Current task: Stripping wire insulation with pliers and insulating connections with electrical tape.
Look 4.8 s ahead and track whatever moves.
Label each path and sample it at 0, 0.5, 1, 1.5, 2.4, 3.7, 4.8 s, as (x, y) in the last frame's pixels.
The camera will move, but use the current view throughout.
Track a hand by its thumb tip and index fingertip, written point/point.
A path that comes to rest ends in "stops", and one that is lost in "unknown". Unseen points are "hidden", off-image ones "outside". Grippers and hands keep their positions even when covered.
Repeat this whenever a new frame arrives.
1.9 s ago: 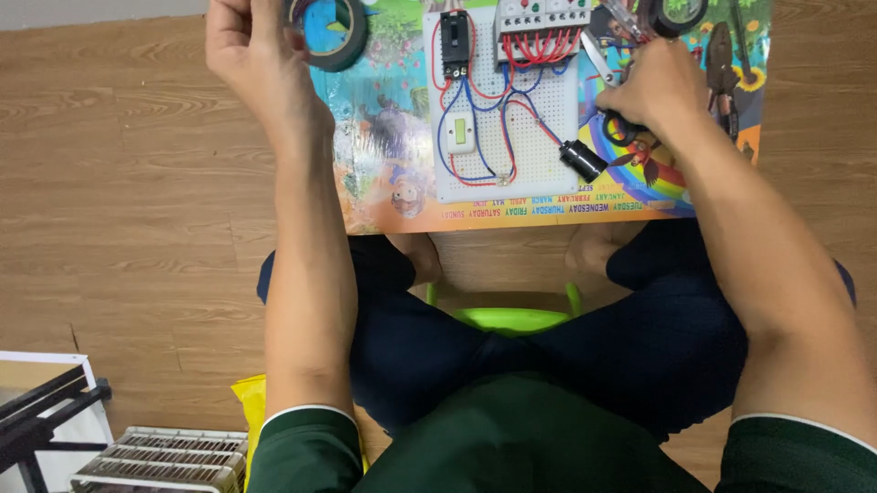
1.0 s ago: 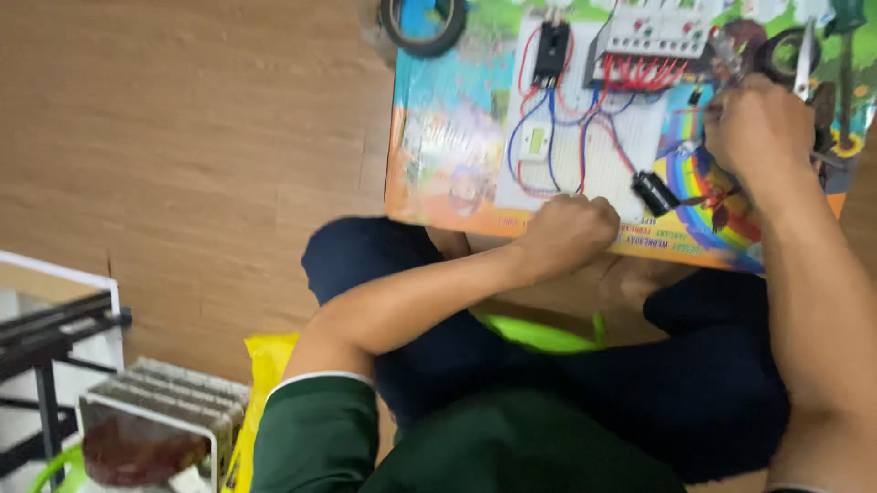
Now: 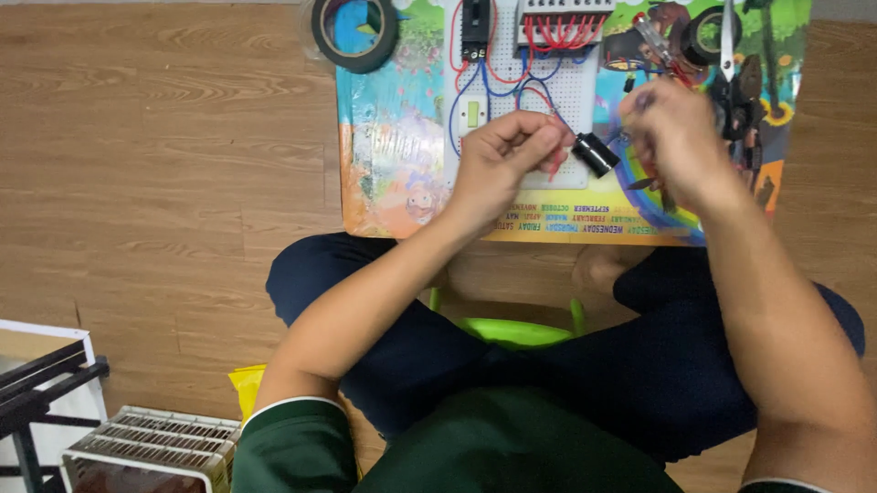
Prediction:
short red wire: (555, 164) (566, 153) (571, 165) (561, 146) (571, 168) (565, 210) (538, 202)
wire stripper pliers: (748, 107) (748, 107) (748, 107) (748, 107) (799, 146) (638, 260) (638, 254)
left hand: (555, 137)/(566, 132) (560, 152)/(575, 159) (568, 166)/(579, 164) (560, 153)/(557, 155) (568, 166)/(578, 172) (566, 203)/(574, 209) (566, 212)/(558, 219)
right hand: (633, 123)/(622, 116) (610, 111)/(608, 109) (698, 91)/(687, 94) (843, 97)/(851, 130) (800, 181)/(816, 213) (692, 289)/(679, 303) (744, 230)/(733, 238)

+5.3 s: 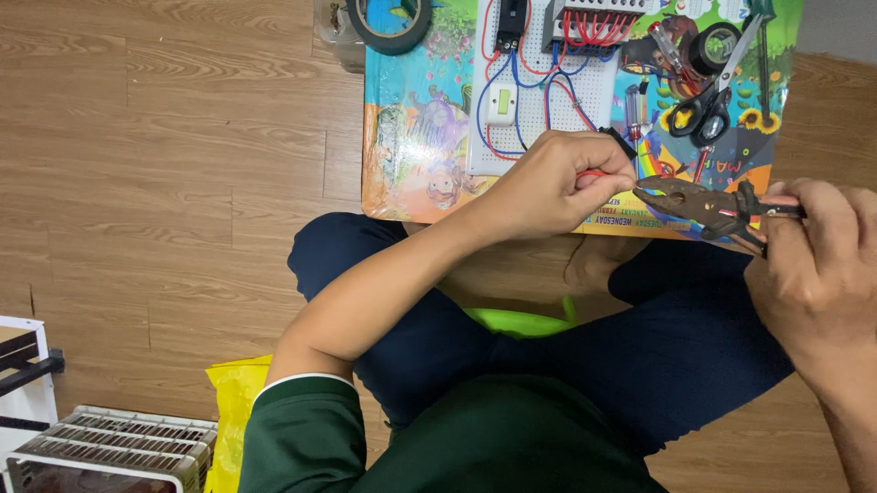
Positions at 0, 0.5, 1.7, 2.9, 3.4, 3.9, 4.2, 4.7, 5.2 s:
short red wire: (595, 174) hidden hidden (594, 159) (581, 135) (603, 141) (614, 127) (625, 108) (620, 144)
black-handled scissors: (718, 86) (718, 86) (718, 86) (718, 86) (718, 86) (718, 78) (719, 85) (729, 119) (644, 168)
wire stripper pliers: (719, 211) (701, 250) (696, 237) (758, 145) (749, 145) (770, 136) (786, 130) stops
left hand: (628, 180)/(618, 193) (630, 198)/(645, 199) (633, 201)/(630, 197) (604, 138)/(603, 126) (597, 117)/(609, 107) (597, 150)/(606, 146) (608, 131)/(612, 133) (620, 121)/(627, 113) (606, 150)/(626, 142)
right hand: (800, 197)/(770, 216) (730, 308)/(718, 312) (710, 278)/(693, 288) (734, 180)/(740, 176) (696, 182)/(717, 190) (679, 99)/(728, 118) (680, 115)/(720, 128) (705, 132)/(741, 122) (600, 231)/(674, 187)

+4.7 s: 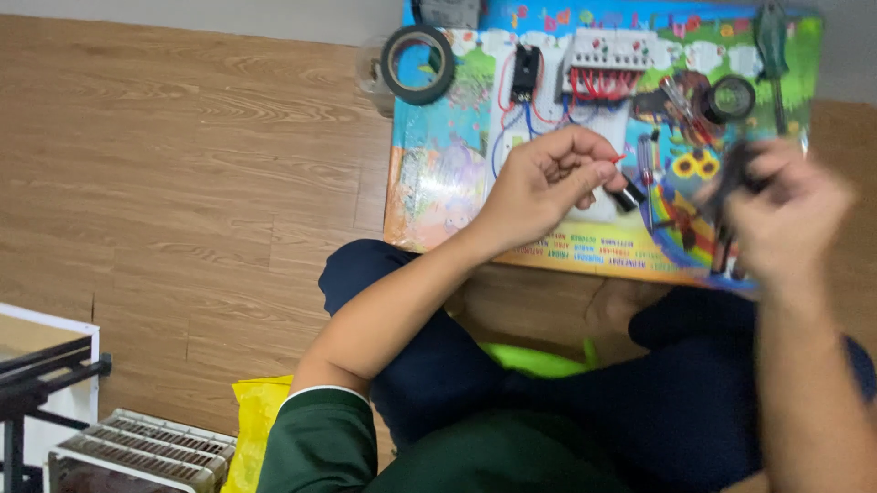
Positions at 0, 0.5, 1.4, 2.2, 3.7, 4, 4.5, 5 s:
short red wire: (614, 160) (613, 192) (601, 206) (602, 212) (633, 230) stops
black-handled scissors: (737, 171) (683, 183) (670, 198) (674, 205) (671, 215) (674, 216) (669, 215) (665, 215)
left hand: (609, 172)/(616, 165) (600, 197)/(619, 190) (602, 206)/(617, 206) (606, 213)/(617, 214) (602, 237)/(628, 220) (607, 240)/(628, 224) (613, 232)/(626, 219) (604, 232)/(626, 222)
right hand: (716, 182)/(751, 174) (604, 272)/(677, 234) (604, 276)/(678, 232) (605, 271)/(689, 241) (599, 279)/(679, 237) (608, 278)/(680, 245) (608, 268)/(681, 242) (601, 280)/(671, 238)

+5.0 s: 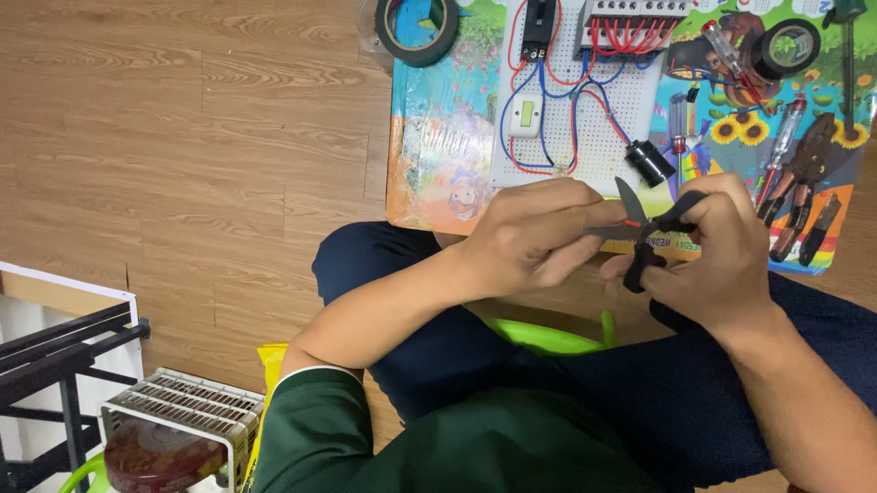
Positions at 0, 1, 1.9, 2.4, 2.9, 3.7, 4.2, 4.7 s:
short red wire: (626, 223) (621, 224) (622, 230) (611, 222) (603, 218) (608, 209) (624, 231) (611, 223)
black-handled scissors: (647, 230) (640, 232) (644, 234) (633, 232) (621, 236) (618, 232) (628, 249) (617, 239)
left hand: (597, 224)/(623, 213) (590, 230)/(615, 215) (592, 232)/(616, 227) (592, 234)/(609, 231) (603, 231)/(578, 251) (610, 224)/(593, 245) (608, 257)/(614, 243) (612, 239)/(592, 251)
right hand: (603, 267)/(685, 221) (598, 268)/(678, 226) (605, 267)/(690, 233) (596, 276)/(671, 232) (622, 306)/(607, 257) (606, 311)/(609, 260) (592, 305)/(632, 258) (614, 321)/(600, 281)

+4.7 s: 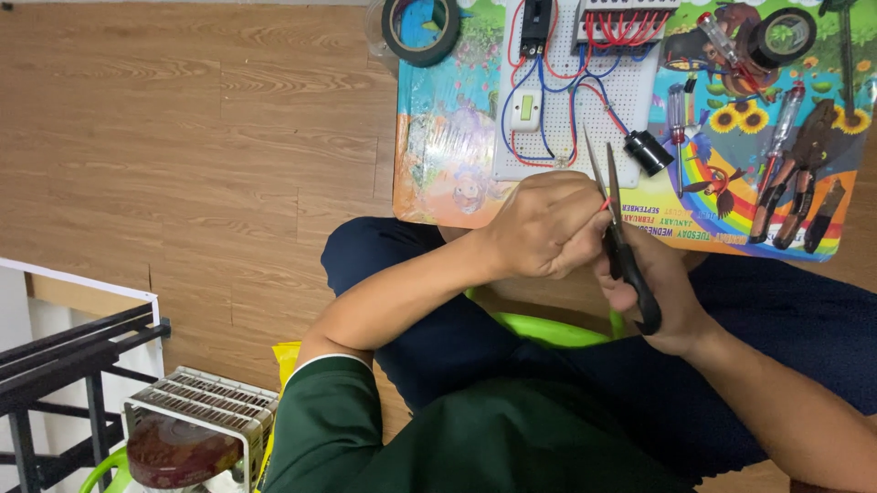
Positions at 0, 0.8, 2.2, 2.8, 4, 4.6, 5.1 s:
short red wire: (604, 205) (615, 174) (627, 200) (619, 191) (602, 196) (619, 196) (620, 219)
black-handled scissors: (615, 226) (627, 206) (637, 212) (632, 214) (637, 213) (638, 216) (632, 227)
left hand: (605, 219)/(588, 234) (614, 187)/(596, 210) (604, 204)/(620, 206) (610, 208)/(626, 197) (610, 204)/(611, 201) (600, 198)/(612, 222) (608, 215)/(602, 242)
right hand: (612, 304)/(600, 269) (614, 247)/(588, 259) (591, 269)/(678, 211) (617, 281)/(617, 249) (626, 281)/(618, 251) (596, 274)/(655, 215) (589, 281)/(674, 215)

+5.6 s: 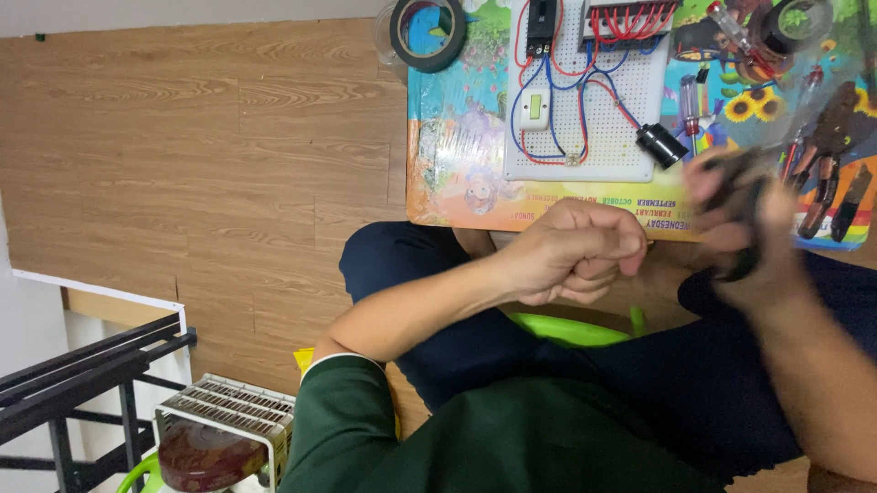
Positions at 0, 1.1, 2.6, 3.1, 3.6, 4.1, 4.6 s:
short red wire: hidden hidden (610, 201) (600, 246) (599, 237) (603, 230) (600, 229)
black-handled scissors: (747, 192) (734, 94) stops
left hand: (630, 231)/(623, 257) (593, 170)/(603, 176) (608, 206)/(610, 214) (590, 257)/(598, 263) (584, 238)/(594, 241) (590, 234)/(601, 242) (592, 231)/(589, 251)
right hand: (738, 220)/(697, 177) (711, 133)/(733, 111) (634, 203)/(626, 191) (626, 239)/(616, 237) (611, 229)/(619, 233) (639, 216)/(619, 221) (633, 218)/(619, 223)

